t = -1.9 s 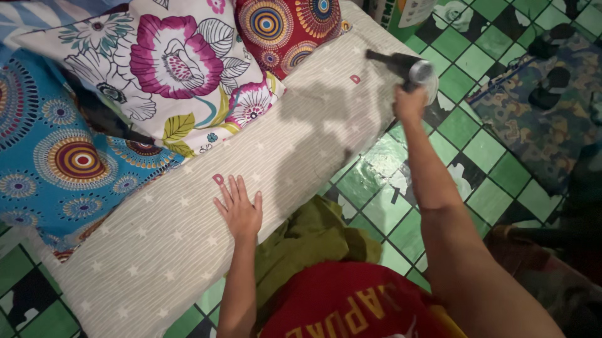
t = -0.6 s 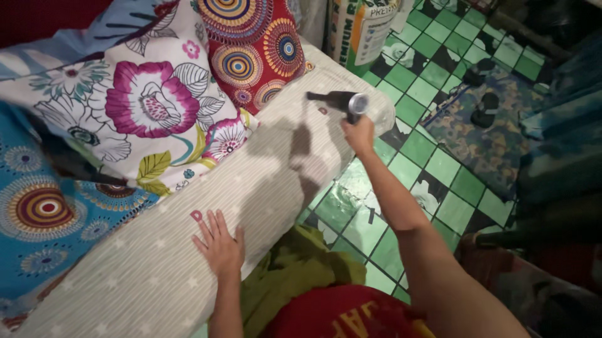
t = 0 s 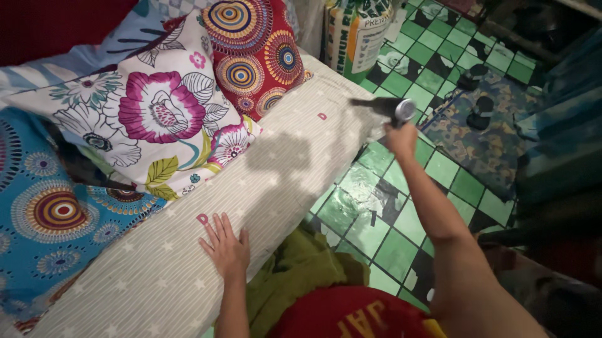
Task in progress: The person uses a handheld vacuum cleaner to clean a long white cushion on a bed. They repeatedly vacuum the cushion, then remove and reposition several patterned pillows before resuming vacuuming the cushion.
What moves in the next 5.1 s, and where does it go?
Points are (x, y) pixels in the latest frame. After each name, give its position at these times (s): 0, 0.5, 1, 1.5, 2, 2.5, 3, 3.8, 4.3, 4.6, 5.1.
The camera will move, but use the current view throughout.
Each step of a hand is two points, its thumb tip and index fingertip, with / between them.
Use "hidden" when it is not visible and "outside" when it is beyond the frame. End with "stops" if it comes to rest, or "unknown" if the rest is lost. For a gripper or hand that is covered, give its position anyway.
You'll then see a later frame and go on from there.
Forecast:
black handheld vacuum cleaner: (390, 108) (367, 133) (322, 156) (344, 133) (263, 180) (220, 216) (198, 230) (86, 302) outside (68, 329) outside
left hand: (245, 230)/(221, 214) (242, 231)/(219, 217) (240, 234)/(218, 220) (238, 241)/(215, 228) (175, 300)/(144, 298) outside outside outside outside outside outside
right hand: (384, 125)/(393, 123) (369, 151)/(374, 147) (327, 175)/(334, 176) (343, 152)/(349, 152) (275, 195)/(284, 197) (234, 233)/(242, 229) (213, 246)/(219, 239) (114, 301)/(105, 286) outside (96, 331)/(90, 312) outside

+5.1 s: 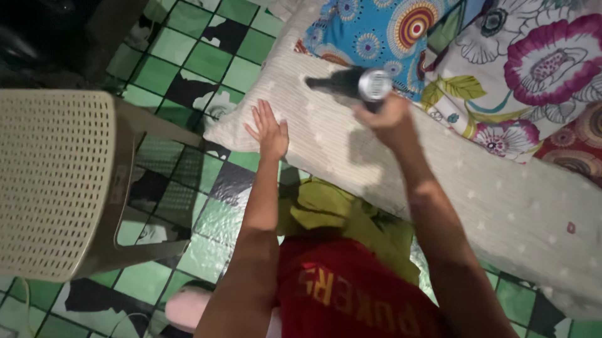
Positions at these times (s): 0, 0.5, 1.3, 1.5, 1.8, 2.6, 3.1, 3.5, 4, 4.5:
black handheld vacuum cleaner: (358, 84) (389, 100) (307, 121) (324, 95) (310, 114) (450, 146) (417, 135) (536, 189) (506, 198) (565, 224)
left hand: (285, 122)/(263, 101) (282, 126)/(259, 102) (250, 139)/(242, 131) (249, 140)/(246, 142) (246, 137)/(247, 138) (243, 136)/(250, 140) (248, 139)/(247, 140) (289, 125)/(273, 104) (371, 135)/(361, 110) (371, 135)/(362, 109)
right hand: (354, 111)/(364, 98) (384, 124)/(395, 118) (313, 141)/(327, 127) (327, 116)/(342, 103) (320, 139)/(329, 120) (435, 165)/(438, 180) (409, 151)/(416, 150) (513, 201)/(515, 211) (491, 213)/(490, 221) (542, 235)/(541, 246)

